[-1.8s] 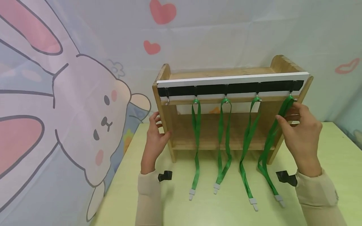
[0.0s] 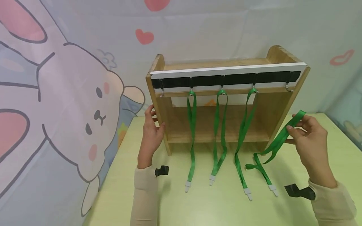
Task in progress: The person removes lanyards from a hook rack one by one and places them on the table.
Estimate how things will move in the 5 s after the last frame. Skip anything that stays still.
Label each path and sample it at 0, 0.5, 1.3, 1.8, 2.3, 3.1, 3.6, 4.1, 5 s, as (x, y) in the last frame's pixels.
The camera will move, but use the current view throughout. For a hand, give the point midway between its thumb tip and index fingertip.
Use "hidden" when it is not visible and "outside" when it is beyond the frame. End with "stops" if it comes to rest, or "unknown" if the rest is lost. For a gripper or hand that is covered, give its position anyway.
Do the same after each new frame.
green lanyard with white clip: (270, 151) (274, 162) (265, 174) (261, 176) stops
right hand: (280, 122) (274, 135) (259, 154) (254, 160) (252, 162) (254, 157) (254, 147) (256, 128) (242, 115)

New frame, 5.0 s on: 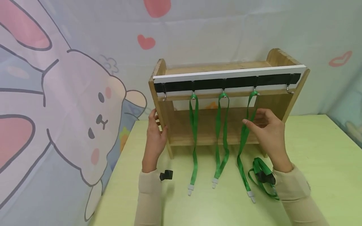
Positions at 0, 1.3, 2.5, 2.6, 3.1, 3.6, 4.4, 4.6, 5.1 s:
green lanyard with white clip: (243, 142) (248, 149) (245, 157) (245, 159) (242, 165) (239, 172) stops
right hand: (244, 117) (250, 111) (243, 136) (242, 137) (237, 147) (232, 159) (231, 166) (231, 168) (234, 165)

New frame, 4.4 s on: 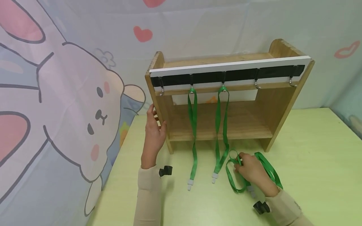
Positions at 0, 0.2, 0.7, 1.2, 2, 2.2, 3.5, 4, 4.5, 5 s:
green lanyard with white clip: (236, 173) (235, 173) (236, 171) (228, 174) stops
green lanyard with white clip: (222, 135) (222, 135) (222, 135) (222, 135) (222, 135) (222, 135) (223, 136) (221, 136) (217, 140) (216, 143)
right hand: (230, 161) (231, 163) (234, 161) (234, 152) (229, 119) (224, 115) (220, 110) (217, 109) (214, 113) (213, 121)

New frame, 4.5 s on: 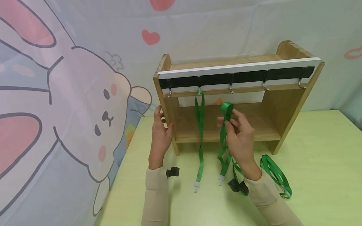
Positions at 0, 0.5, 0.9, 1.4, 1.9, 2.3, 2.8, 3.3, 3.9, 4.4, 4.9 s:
green lanyard with white clip: (224, 142) (222, 144) (220, 149) (217, 154) (217, 161) (218, 163) (218, 165) (218, 167) (219, 167) (214, 171) (214, 171)
right hand: (221, 115) (219, 123) (216, 133) (212, 144) (213, 152) (216, 153) (216, 158) (217, 160) (218, 160) (217, 151) (216, 136)

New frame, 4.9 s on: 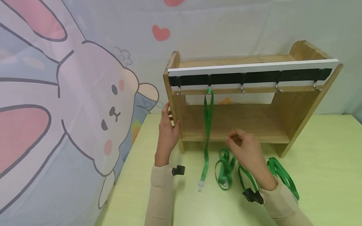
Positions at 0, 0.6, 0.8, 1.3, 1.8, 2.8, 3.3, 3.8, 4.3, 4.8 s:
green lanyard with white clip: (208, 140) (208, 140) (208, 140) (208, 140) (206, 141) (202, 143) (205, 146) (203, 158) (199, 164) (198, 166)
right hand: (223, 136) (216, 127) (213, 124) (207, 119) (205, 114) (199, 127) (201, 139) (199, 151) (196, 159) (196, 159)

